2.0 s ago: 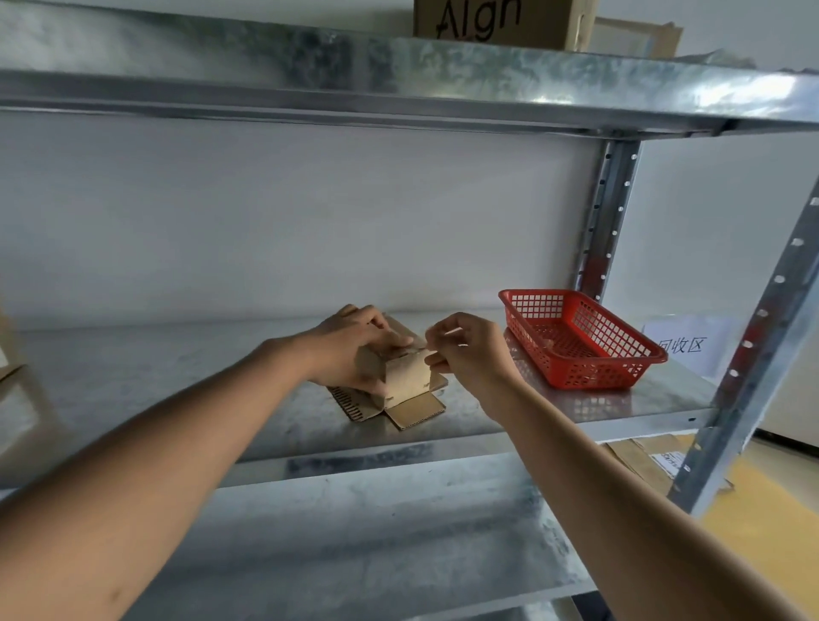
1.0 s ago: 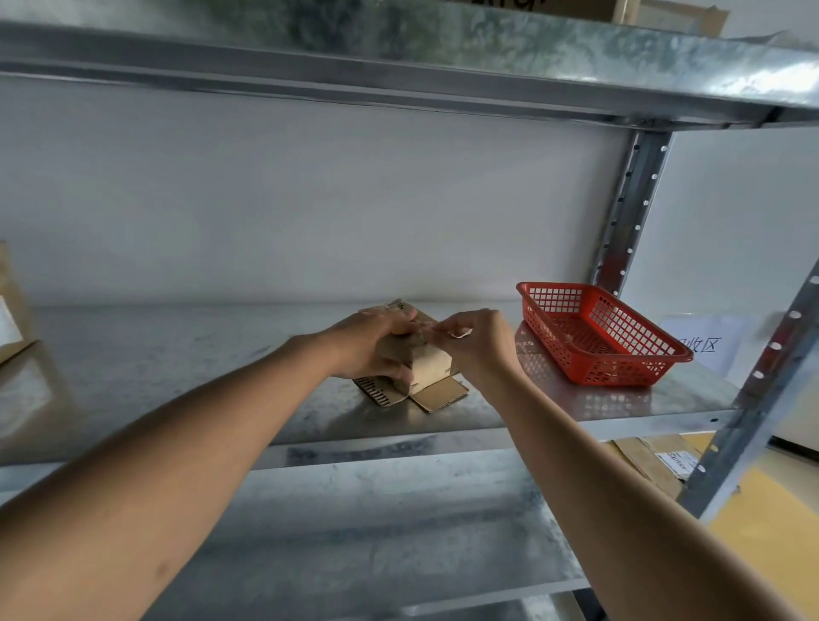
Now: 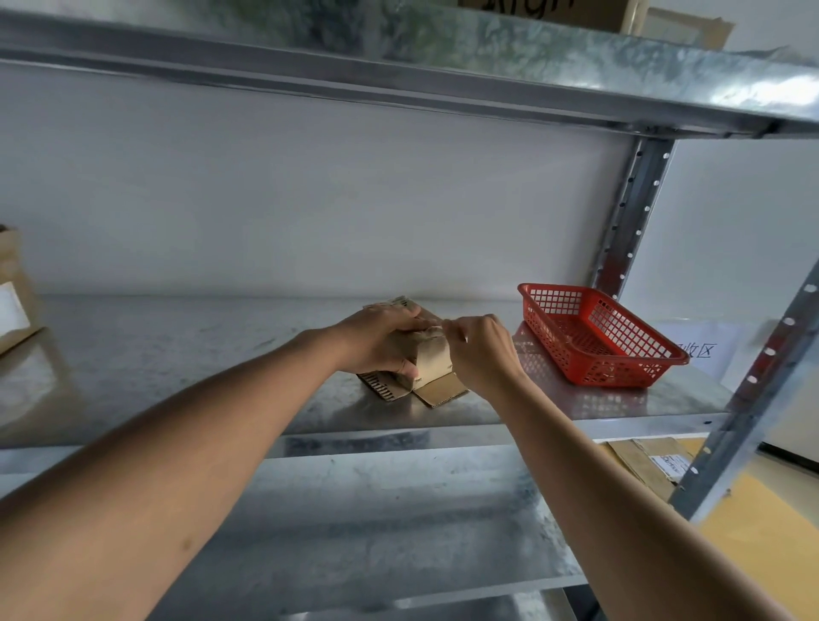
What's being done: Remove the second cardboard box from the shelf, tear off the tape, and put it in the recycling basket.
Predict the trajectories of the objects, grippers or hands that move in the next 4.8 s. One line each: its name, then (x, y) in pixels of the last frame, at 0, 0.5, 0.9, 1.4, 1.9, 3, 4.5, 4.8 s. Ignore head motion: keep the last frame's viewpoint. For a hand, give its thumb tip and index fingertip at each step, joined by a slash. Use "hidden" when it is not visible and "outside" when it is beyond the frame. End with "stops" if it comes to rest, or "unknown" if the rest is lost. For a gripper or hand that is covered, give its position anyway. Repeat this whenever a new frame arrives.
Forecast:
small brown cardboard box: (417, 356) (413, 359) (411, 358) (416, 356) (417, 353) (423, 352) (504, 363) (506, 363)
crumpled strip of clear tape: (436, 332) (432, 333) (429, 328) (425, 322) (431, 324) (448, 305) (571, 333) (574, 333)
left hand: (417, 372)/(428, 318) (419, 373)/(429, 334) (419, 374)/(424, 336) (423, 368)/(422, 328) (426, 369)/(430, 323) (432, 355)/(434, 312) (510, 359)/(529, 327) (516, 362)/(530, 328)
right hand: (449, 324)/(450, 353) (411, 340)/(426, 339) (423, 341)/(417, 345) (422, 326)/(422, 328) (436, 329)/(443, 332) (451, 290)/(444, 287) (584, 309)/(579, 307) (578, 312)/(583, 299)

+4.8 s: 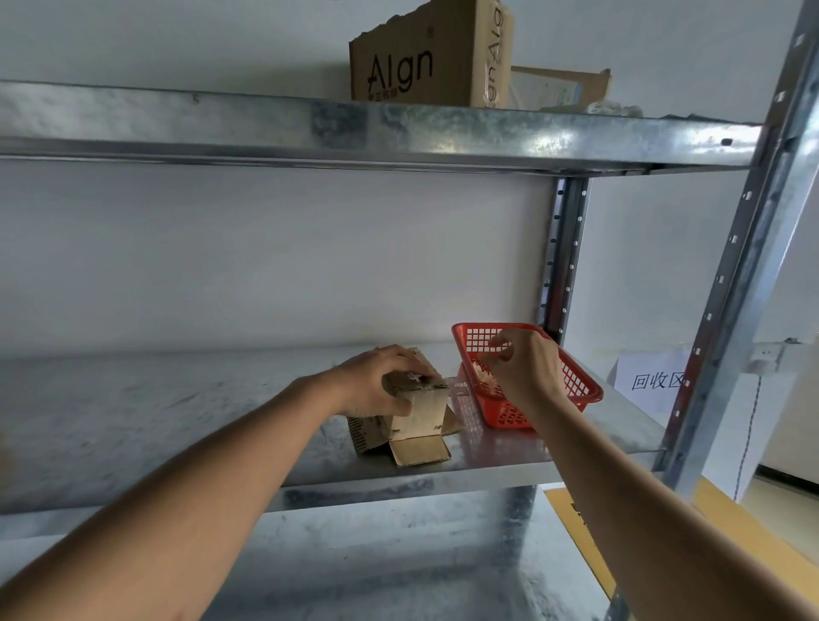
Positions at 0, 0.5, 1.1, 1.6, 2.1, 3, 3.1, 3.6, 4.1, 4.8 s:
small brown cardboard box: (406, 410) (389, 416) (338, 412) (329, 415) (331, 420) (329, 412) stops
left hand: (412, 409)/(434, 372) (423, 410)/(412, 378) (345, 371)/(350, 358) (328, 371)/(350, 364) (334, 373)/(338, 360) (329, 380)/(347, 366) stops
right hand: (486, 352)/(493, 339) (439, 392)/(416, 340) (381, 385)/(374, 387) (354, 407)/(354, 367) (340, 419)/(362, 368) (373, 393)/(368, 389) (373, 394)/(370, 388) (374, 392)/(366, 396) (361, 384)/(369, 384) (381, 398)/(369, 394)

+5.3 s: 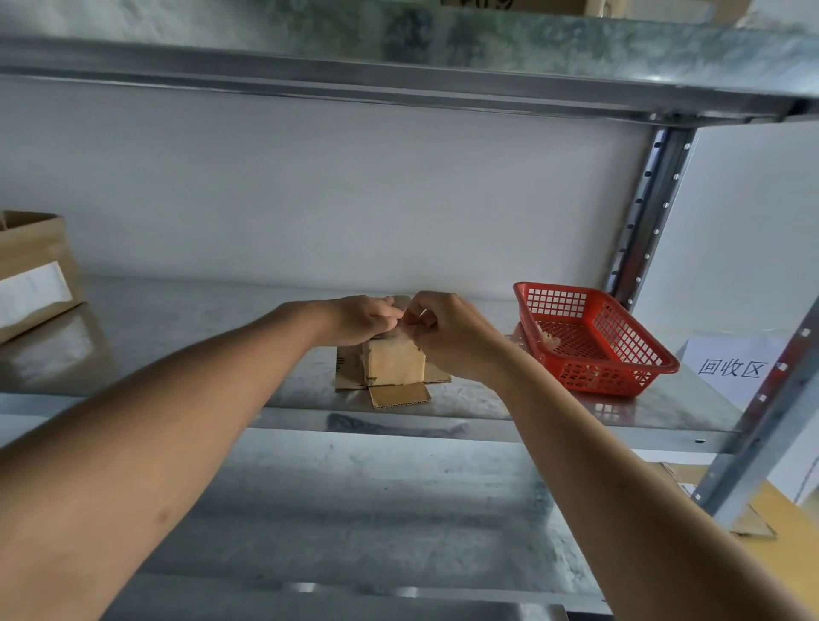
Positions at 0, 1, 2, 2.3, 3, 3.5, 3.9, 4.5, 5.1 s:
small brown cardboard box: (392, 355) (382, 359) (377, 351) (381, 345) (379, 349) (383, 348) (383, 348) (420, 347) (449, 345)
small scrap of clear tape: hidden hidden hidden (416, 316) (406, 321) (411, 328) (414, 325) (503, 302) (554, 330)
left hand: (386, 319)/(379, 323) (394, 312)/(401, 312) (397, 311)/(377, 315) (393, 315)/(385, 313) (394, 315)/(384, 316) (394, 315)/(387, 316) (393, 314)/(387, 309) (448, 333)/(432, 301) (483, 328)/(461, 302)
right hand: (414, 326)/(407, 330) (381, 345)/(370, 344) (398, 331)/(393, 331) (455, 317)/(433, 311) (418, 318)/(407, 310) (418, 345)/(414, 330) (420, 305)/(421, 313) (496, 309)/(494, 297) (543, 324)/(561, 324)

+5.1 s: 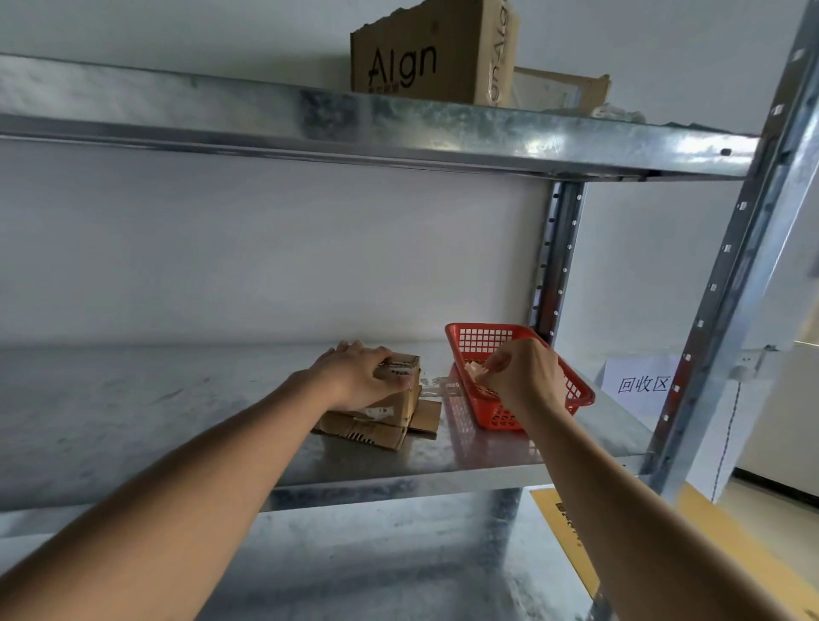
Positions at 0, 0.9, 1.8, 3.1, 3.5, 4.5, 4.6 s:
small brown cardboard box: (383, 398) (382, 397) (359, 406) (340, 416) stops
left hand: (414, 379)/(392, 351) (417, 368)/(393, 353) (369, 369)/(368, 365) (347, 373)/(359, 359) (348, 371)/(361, 366) (347, 376)/(359, 358) (349, 376)/(360, 358)
right hand: (472, 368)/(488, 366) (477, 379)/(469, 365) (394, 367)/(392, 367) (369, 389)/(378, 382) (391, 376)/(386, 380) (396, 370)/(391, 366) (393, 384)/(386, 374)

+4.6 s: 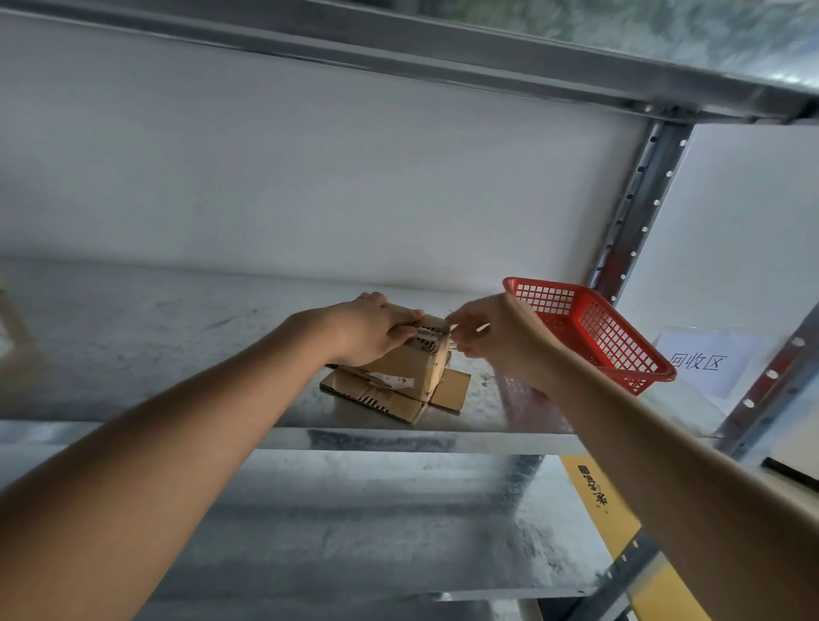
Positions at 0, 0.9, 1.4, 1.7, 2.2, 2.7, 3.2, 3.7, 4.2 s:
small brown cardboard box: (402, 365) (400, 366) (398, 367) (401, 365) (399, 363) (400, 361) (390, 349) (368, 371) (362, 354)
thin strip of clear tape: hidden hidden hidden (445, 345) (439, 325) (421, 305) (407, 322) (407, 330) (478, 300)
left hand: (414, 323)/(422, 305) (414, 324)/(421, 307) (411, 322)/(422, 310) (414, 324)/(421, 306) (411, 321)/(419, 304) (413, 331)/(415, 299) (351, 313)/(350, 311) (415, 350)/(392, 327) (360, 332)/(398, 301)
right hand: (459, 337)/(450, 325) (451, 328)/(442, 333) (465, 342)/(445, 343) (452, 340)/(461, 327) (448, 325)/(444, 313) (434, 306)/(427, 299) (426, 311)/(424, 316) (434, 317)/(429, 322) (507, 299)/(498, 290)

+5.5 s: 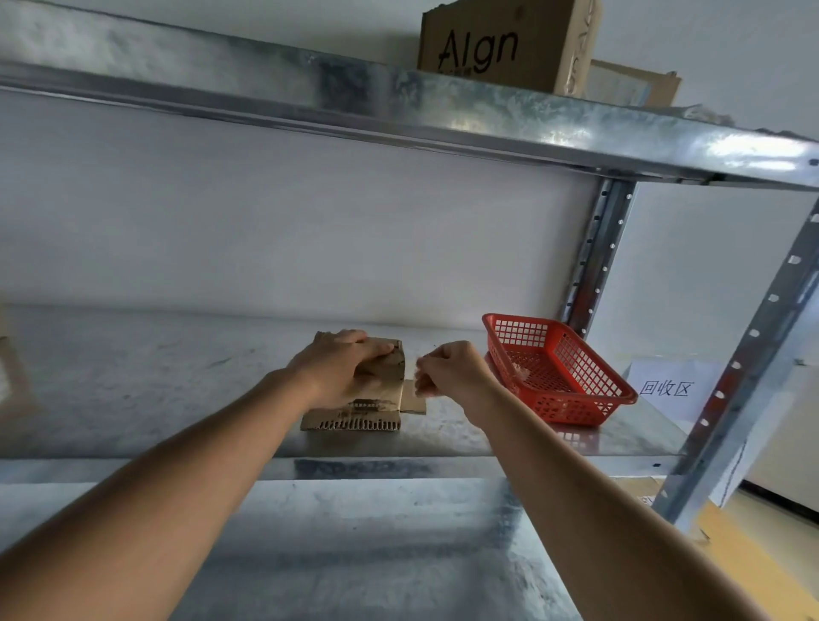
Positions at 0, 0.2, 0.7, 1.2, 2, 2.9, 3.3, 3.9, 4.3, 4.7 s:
small brown cardboard box: (362, 382) (367, 379) (433, 388) (447, 390) stops
thin strip of clear tape: (418, 380) (435, 366) (551, 324) (530, 372) (527, 372) (528, 379) (534, 380) (533, 378) hidden hidden
left hand: (377, 378)/(392, 345) (381, 372)/(393, 340) (454, 373)/(463, 339) (464, 382)/(470, 346) (464, 380)/(470, 345) (463, 378)/(466, 343) (462, 380)/(466, 344) (462, 381)/(463, 346) (466, 387)/(461, 351) (449, 354)/(443, 360)
right hand: (421, 364)/(419, 373) (442, 339)/(443, 352) (543, 325)/(547, 319) (526, 372)/(531, 377) (525, 373)/(539, 361) (534, 382)/(535, 363) (539, 370)/(538, 385) (559, 332)/(547, 355) (501, 353)/(489, 346) (469, 381)/(471, 353)

